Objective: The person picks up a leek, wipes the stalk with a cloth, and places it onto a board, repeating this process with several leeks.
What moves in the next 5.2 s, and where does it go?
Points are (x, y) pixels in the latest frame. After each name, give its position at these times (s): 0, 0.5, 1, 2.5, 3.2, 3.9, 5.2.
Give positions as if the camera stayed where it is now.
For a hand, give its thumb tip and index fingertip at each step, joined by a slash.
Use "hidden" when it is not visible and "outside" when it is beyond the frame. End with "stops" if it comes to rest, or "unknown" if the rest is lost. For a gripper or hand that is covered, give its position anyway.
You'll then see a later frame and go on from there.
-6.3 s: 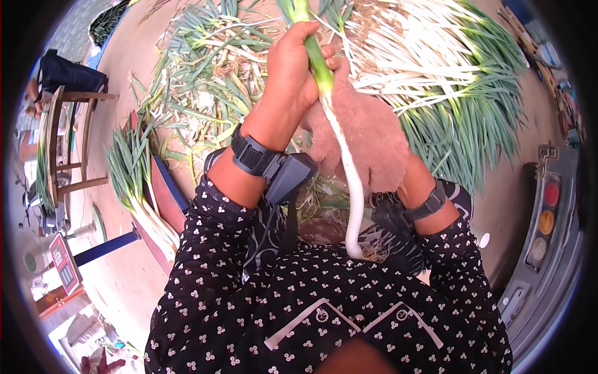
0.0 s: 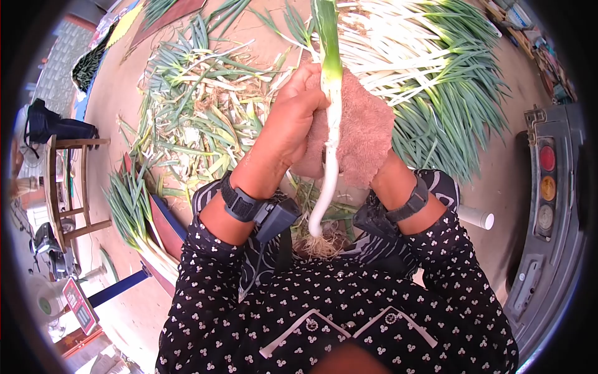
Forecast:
left hand: (330, 95)/(335, 71) (331, 93)/(337, 72) (333, 93)/(337, 70) (328, 88)/(331, 75) (325, 81)/(331, 74) (331, 96)/(335, 73) (329, 97)/(324, 86)

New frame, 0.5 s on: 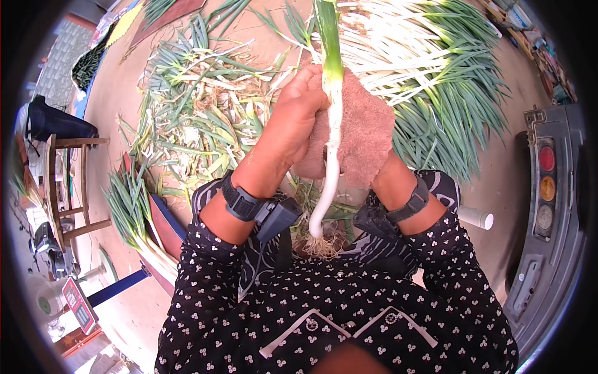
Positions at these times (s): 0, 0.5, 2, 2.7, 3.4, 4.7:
left hand: (331, 93)/(337, 71) (333, 92)/(337, 70) (328, 87)/(331, 75) (325, 80)/(331, 74) (331, 96)/(335, 73) (330, 96)/(324, 85)

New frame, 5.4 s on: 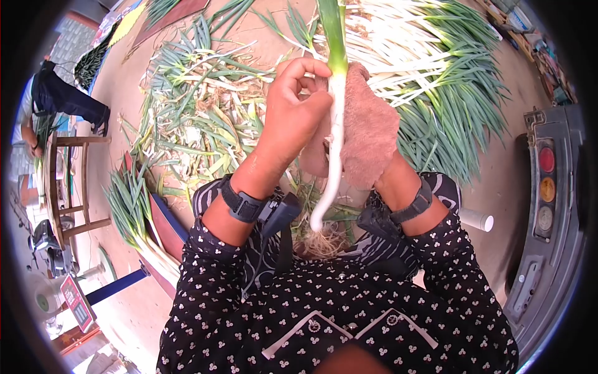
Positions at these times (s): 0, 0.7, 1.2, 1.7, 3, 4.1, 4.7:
leek with curved white stalk: (337, 99) (338, 91) (331, 95) (334, 95) (335, 102) (339, 98) (349, 84)
pink cloth: (363, 129) (362, 125) (355, 127) (357, 126) (354, 129) (356, 132) (368, 117)
left hand: (328, 93)/(324, 79) (337, 95)/(335, 69) (326, 88)/(324, 74) (328, 102)/(330, 71) (326, 92)/(309, 81) (327, 92)/(330, 61) (319, 96)/(328, 73)
right hand: (323, 122)/(327, 99) (322, 115)/(322, 97) (316, 122)/(317, 104) (322, 116)/(320, 101) (311, 115)/(316, 92) (318, 109)/(323, 83) (328, 83)/(335, 54)

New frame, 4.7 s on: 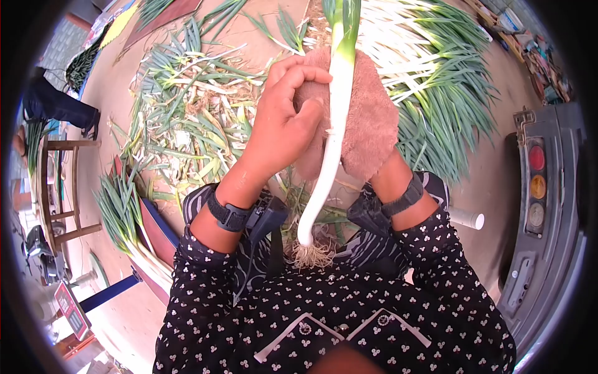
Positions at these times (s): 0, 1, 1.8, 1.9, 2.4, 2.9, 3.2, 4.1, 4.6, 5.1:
leek with curved white stalk: (341, 88) (352, 84) (302, 119) (295, 119) (260, 115) (296, 134) (288, 119) (285, 117) (293, 134) (296, 132)
pink cloth: (360, 120) (363, 110) (332, 153) (329, 144) (309, 187) (316, 148) (322, 151) (297, 129) (313, 129) (319, 142)
left hand: (311, 100)/(320, 77) (338, 114)/(334, 71) (278, 51)/(296, 54) (277, 55)/(287, 55) (230, 51)/(240, 50) (288, 69)/(287, 67) (268, 62)/(277, 58) (251, 47)/(269, 50) (261, 54)/(289, 49) (266, 51)/(300, 45)
right hand: (321, 87)/(328, 58) (354, 71)/(339, 55) (284, 132)/(285, 112) (285, 125)/(283, 118) (281, 159)/(272, 167) (306, 116)/(292, 135) (289, 113)/(280, 133) (301, 127)/(297, 122) (295, 98)/(279, 105) (311, 106)/(293, 114)

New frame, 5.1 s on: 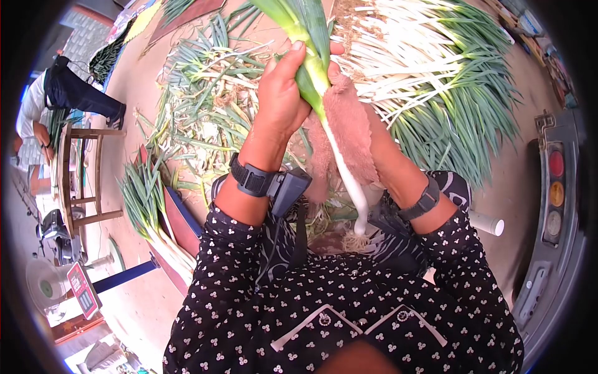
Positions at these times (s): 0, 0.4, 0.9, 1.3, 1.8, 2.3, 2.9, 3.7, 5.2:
leek with curved white stalk: (324, 122) (312, 126) (331, 134) (299, 108) (320, 119) (330, 116) (310, 107) (310, 66) (163, 258)
pink cloth: (346, 133) (343, 142) (344, 124) (406, 80) (351, 127) (343, 137) (334, 151) (318, 108) (221, 164)
left hand: (296, 44)/(327, 39) (269, 42)/(300, 33) (301, 45)/(332, 43) (236, 40)/(268, 20) (279, 42)/(311, 34) (250, 39)/(293, 33) (270, 47)/(270, 37) (271, 79)/(274, 70) (177, 274)/(173, 270)
right hand: (339, 98)/(321, 105) (336, 127)/(318, 123) (341, 93)/(318, 98) (344, 90)/(335, 74) (319, 130)/(329, 96) (316, 130)/(311, 119) (324, 130)/(316, 132) (320, 82)/(310, 81) (198, 159)/(202, 142)

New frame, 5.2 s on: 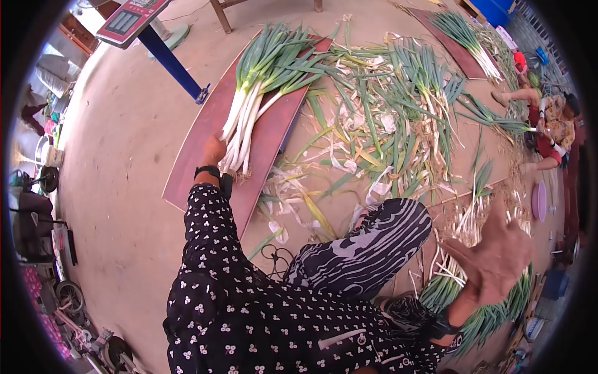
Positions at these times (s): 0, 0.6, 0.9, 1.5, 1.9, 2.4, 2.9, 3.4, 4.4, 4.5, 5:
leek with straight white stalk: hidden hidden hidden (486, 290) (517, 307) (515, 288) (496, 261) (497, 235) (520, 254) (519, 254) (506, 246)
pink cloth: (495, 257) (478, 302) (486, 303) (477, 305) (488, 310) (510, 299) (491, 285) (473, 280) (487, 293) (487, 292) (477, 289)
left hand: (223, 141)/(223, 133) (352, 117)/(353, 110) (509, 224)/(511, 220) (475, 271)/(480, 265) (526, 281)/(525, 275) (478, 299)/(481, 290) (518, 232)/(514, 233) (511, 192)/(513, 201) (509, 269)/(514, 263) (510, 268)/(515, 261) (522, 225)/(519, 235)
right hand: (495, 238)/(491, 222) (470, 303)/(469, 292) (490, 293)/(492, 287) (478, 306)/(480, 303) (489, 307)/(490, 303) (520, 283)/(522, 280) (489, 269)/(491, 268) (470, 269)/(474, 269) (483, 277)/(497, 270) (481, 278)/(496, 271) (478, 274)/(490, 269)

